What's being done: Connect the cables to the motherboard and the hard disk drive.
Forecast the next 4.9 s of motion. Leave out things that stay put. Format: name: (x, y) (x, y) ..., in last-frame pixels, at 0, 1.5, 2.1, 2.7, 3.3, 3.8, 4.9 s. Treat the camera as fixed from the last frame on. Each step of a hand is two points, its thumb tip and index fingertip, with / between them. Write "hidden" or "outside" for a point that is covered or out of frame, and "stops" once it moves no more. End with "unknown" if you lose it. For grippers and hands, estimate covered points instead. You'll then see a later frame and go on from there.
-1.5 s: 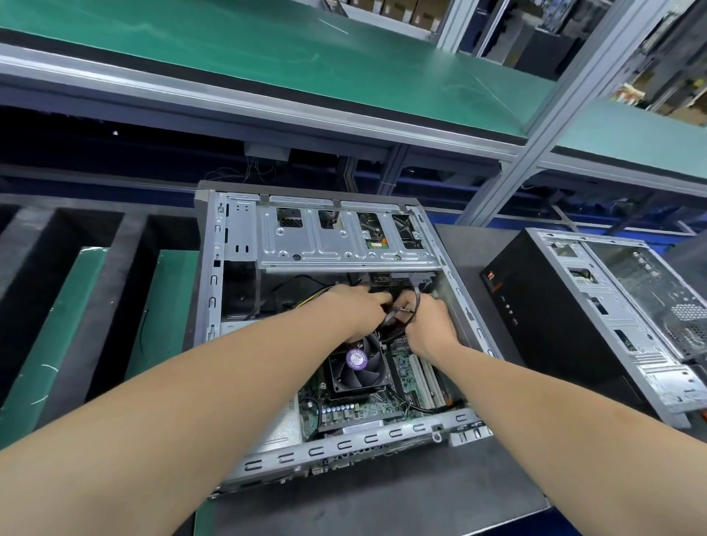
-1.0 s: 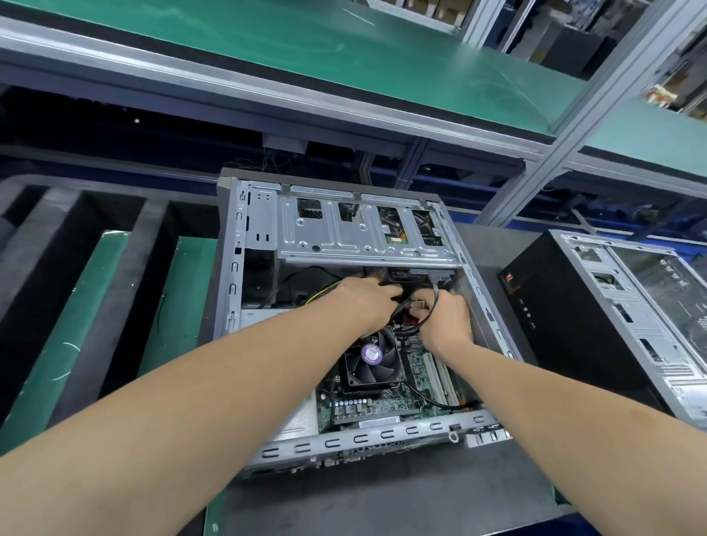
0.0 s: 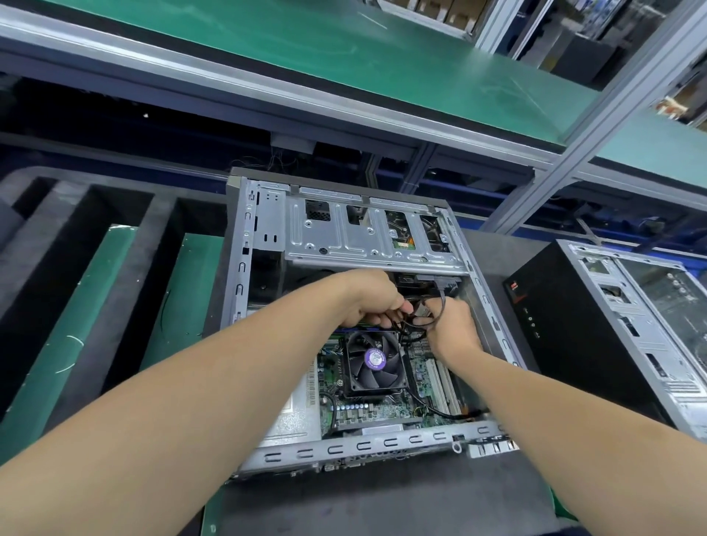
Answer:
left hand: (393, 303)/(408, 316) (400, 309)/(412, 320) (393, 307)/(408, 321) (400, 313)/(399, 317) (405, 314)/(402, 314) (210, 247)/(246, 239) unknown
right hand: (435, 320)/(425, 311) (433, 322)/(423, 316) (423, 319)/(426, 325) (421, 321)/(422, 326) (414, 358)/(413, 347) (228, 254)/(232, 269) unknown

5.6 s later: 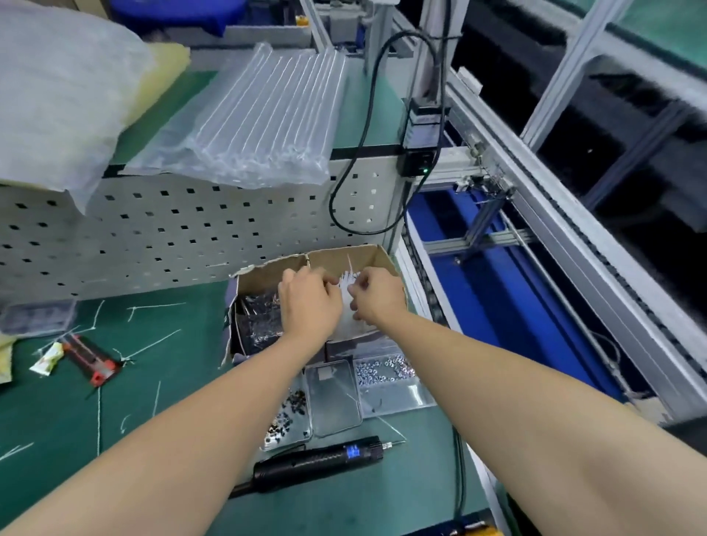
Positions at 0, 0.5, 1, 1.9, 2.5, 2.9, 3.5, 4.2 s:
white zip tie: (350, 274) (603, 307) hidden hidden hidden hidden hidden hidden
left hand: (328, 284)/(335, 283) (597, 298)/(608, 307) unknown
right hand: (352, 287)/(356, 291) (665, 268)/(662, 285) unknown

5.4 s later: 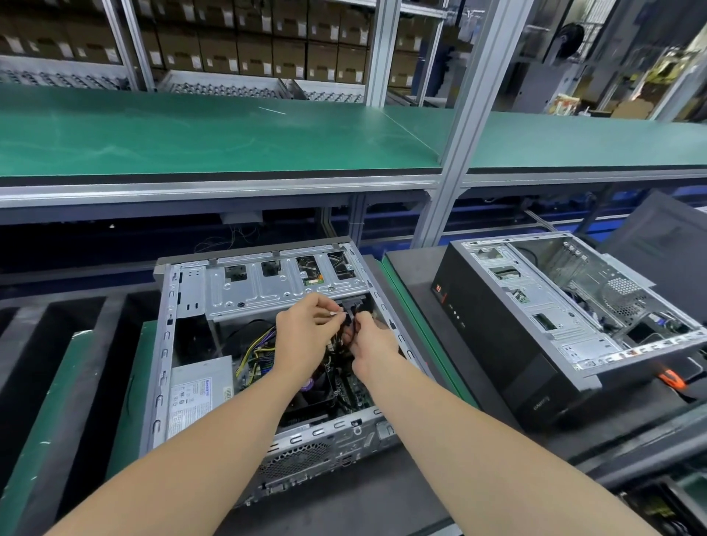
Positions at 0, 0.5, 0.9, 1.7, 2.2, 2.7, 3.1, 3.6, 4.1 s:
white zip tie: (344, 317) (344, 310) (339, 301) (344, 299) (341, 298) (340, 300) (341, 303) (338, 298) (331, 301)
left hand: (343, 315)/(338, 313) (345, 313)/(345, 313) (340, 304)/(339, 304) (337, 304)/(341, 299) (334, 302)/(338, 297) (333, 304)/(339, 298) (337, 308)/(344, 302) (336, 303)/(335, 296) (316, 303)/(310, 299)
right hand: (355, 321)/(352, 319) (361, 310)/(353, 319) (351, 303)/(355, 302) (353, 290)/(347, 294) (347, 300)/(345, 302) (343, 304)/(342, 305) (342, 306)/(344, 307) (340, 306)/(341, 301) (345, 306)/(347, 308)

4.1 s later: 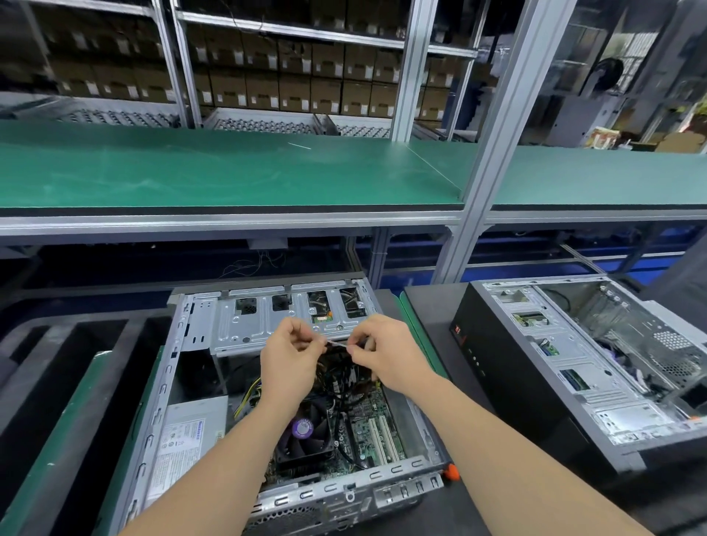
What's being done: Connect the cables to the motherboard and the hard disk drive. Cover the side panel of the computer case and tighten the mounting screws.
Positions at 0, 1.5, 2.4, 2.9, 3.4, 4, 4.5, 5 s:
clear air-column cushion: hidden hidden hidden hidden hidden (120, 352) (295, 370) (311, 369)
left hand: (321, 343)/(313, 340) outside unknown
right hand: (351, 348)/(353, 350) outside unknown

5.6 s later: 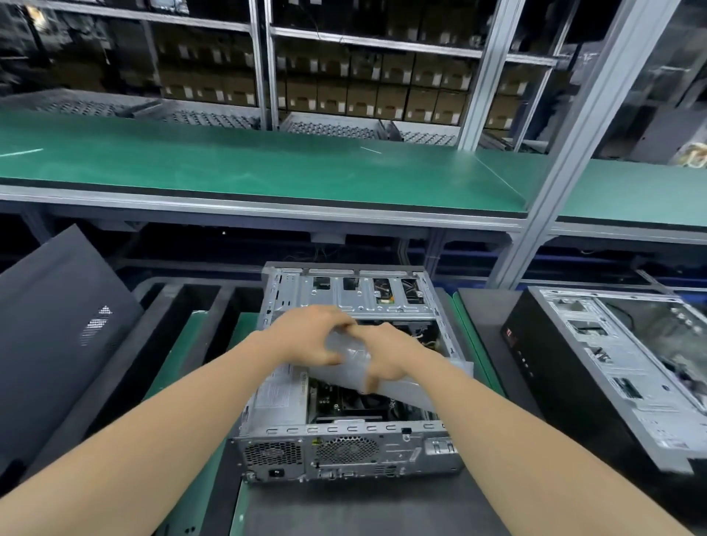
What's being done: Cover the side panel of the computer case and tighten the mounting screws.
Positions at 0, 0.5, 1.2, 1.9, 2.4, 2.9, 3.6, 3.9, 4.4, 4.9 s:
clear air-column cushion: (362, 362) (356, 372) (341, 364) (341, 364) (341, 364) (341, 364) hidden hidden hidden hidden
dark gray case side panel: (53, 337) (53, 337) (53, 337) (29, 334) outside (154, 232) (363, 337) (356, 347) (362, 351) (364, 356)
left hand: (341, 357)/(349, 333) (354, 364)/(356, 350) (307, 304)/(317, 304) outside outside outside/(6, 241) (257, 355)/(268, 364) (248, 376)/(262, 380) (256, 385)/(269, 390) (256, 393)/(268, 400)
right hand: (364, 389)/(342, 325) (349, 382)/(363, 356) (322, 317)/(317, 313) outside outside (123, 305)/(72, 233) (350, 428)/(335, 362) (346, 441)/(329, 377) (353, 453)/(333, 384) (356, 455)/(333, 386)

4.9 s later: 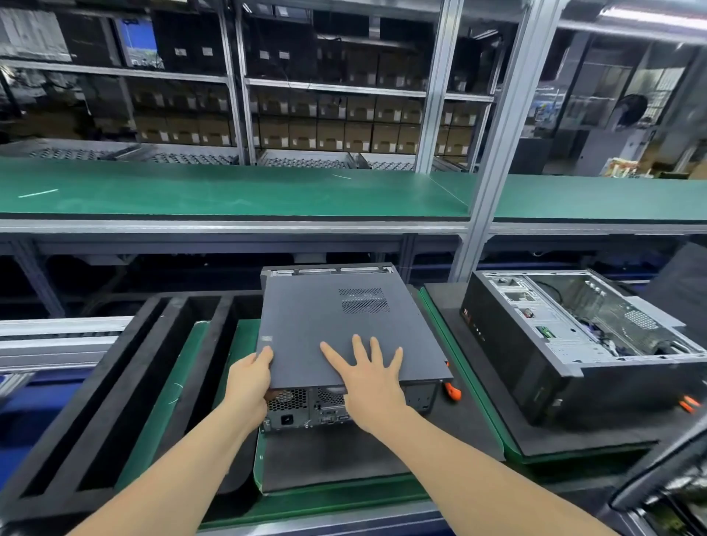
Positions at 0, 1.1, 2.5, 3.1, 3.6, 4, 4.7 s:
left hand: (269, 350)/(278, 355) (336, 345)/(332, 320) (339, 376)/(302, 320) (319, 378)/(284, 319) (292, 375)/(282, 324) (323, 391)/(291, 333) (323, 383)/(290, 342)
right hand: (347, 390)/(326, 337) (342, 407)/(333, 357) (402, 367)/(427, 318) (407, 363)/(432, 325) (414, 358)/(432, 326) stops

